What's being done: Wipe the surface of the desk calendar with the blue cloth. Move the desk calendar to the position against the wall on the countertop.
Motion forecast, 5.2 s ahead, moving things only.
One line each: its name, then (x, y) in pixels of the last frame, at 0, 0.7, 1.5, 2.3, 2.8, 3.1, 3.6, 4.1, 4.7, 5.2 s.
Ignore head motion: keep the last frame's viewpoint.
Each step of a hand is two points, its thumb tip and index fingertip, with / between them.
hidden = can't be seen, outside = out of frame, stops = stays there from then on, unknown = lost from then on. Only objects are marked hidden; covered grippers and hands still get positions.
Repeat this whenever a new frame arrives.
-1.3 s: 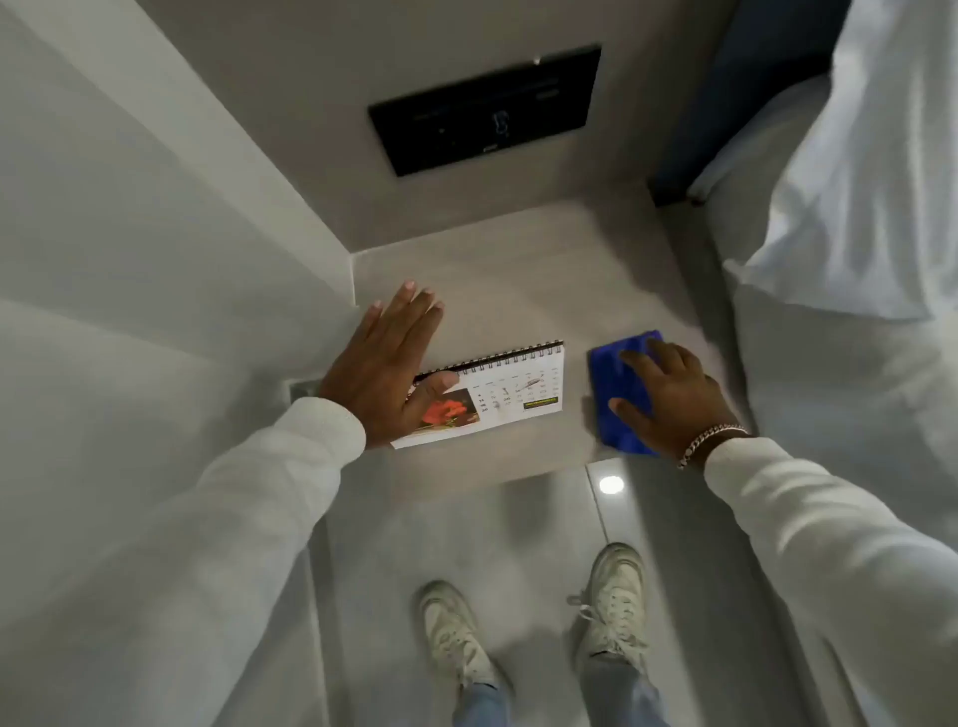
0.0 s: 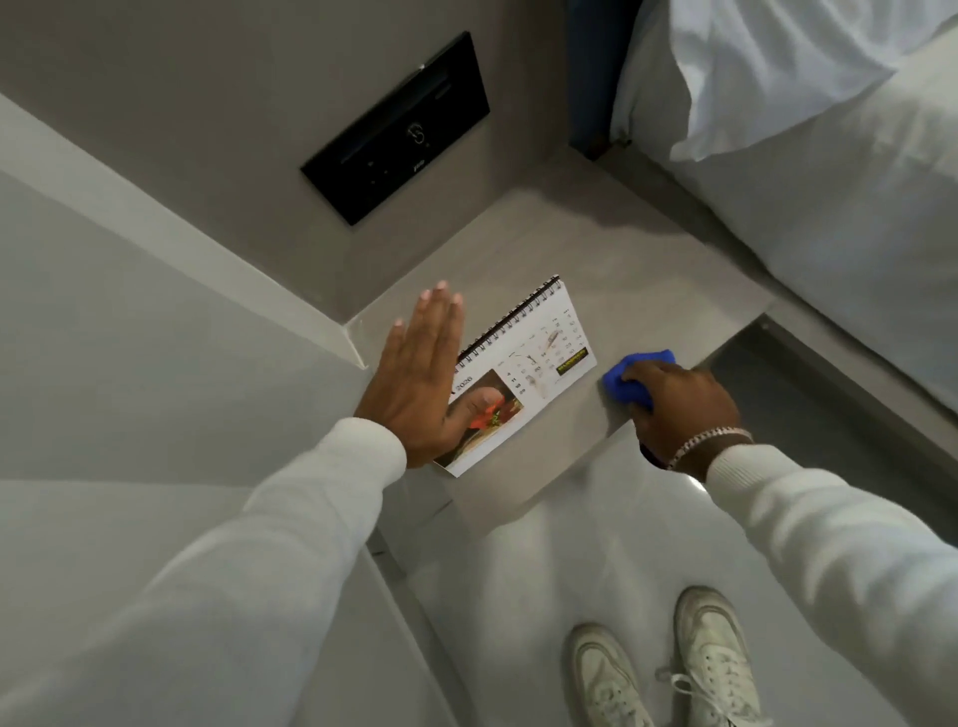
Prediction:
blue cloth: (641, 384) (554, 418) (527, 422) (546, 363) (513, 394) (541, 344) (528, 397) (491, 461) (648, 299) (658, 298)
left hand: (493, 387)/(455, 298) (506, 415)/(499, 308) (507, 410)/(499, 305) (509, 415)/(501, 308) (507, 415)/(501, 308) (508, 418)/(501, 307) (509, 412)/(499, 304) (508, 405)/(496, 304) (500, 379)/(464, 326) (495, 377)/(443, 333)
right hand: (636, 406)/(625, 376) (544, 414)/(563, 379) (512, 425)/(530, 389) (531, 372)/(556, 333) (497, 420)/(512, 374) (533, 358)/(555, 317) (520, 398)/(550, 362) (489, 470)/(481, 421) (660, 321)/(634, 284) (625, 357)/(634, 289)

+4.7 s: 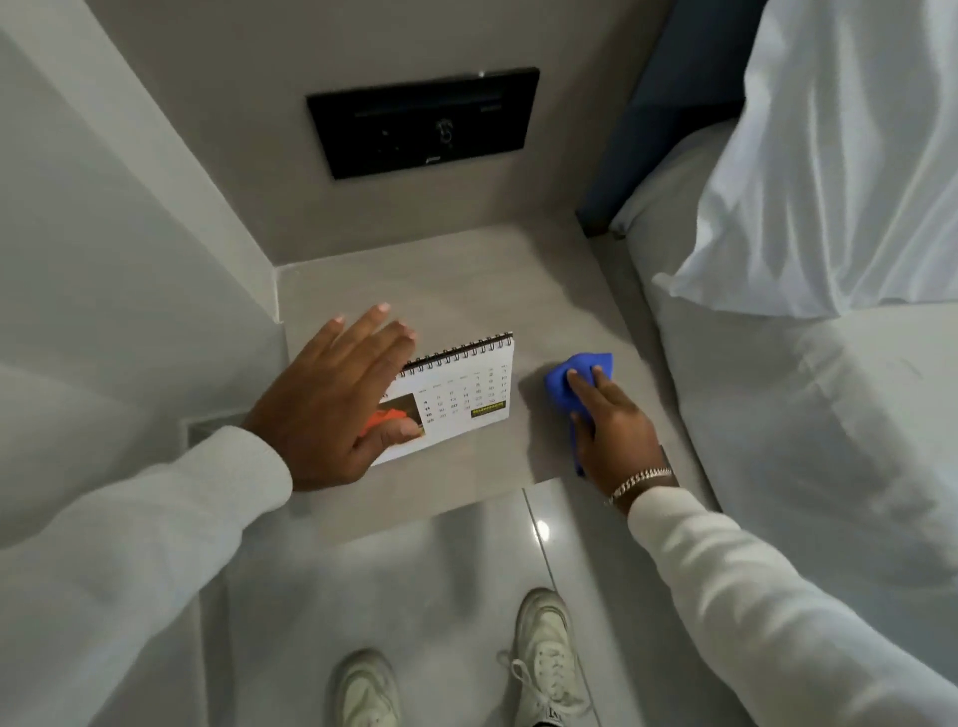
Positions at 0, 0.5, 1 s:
left hand: (416, 419)/(404, 344) (411, 410)/(380, 340) (274, 437)/(309, 429)
right hand: (581, 419)/(574, 375) (537, 434)/(572, 376) (495, 370)/(522, 331)

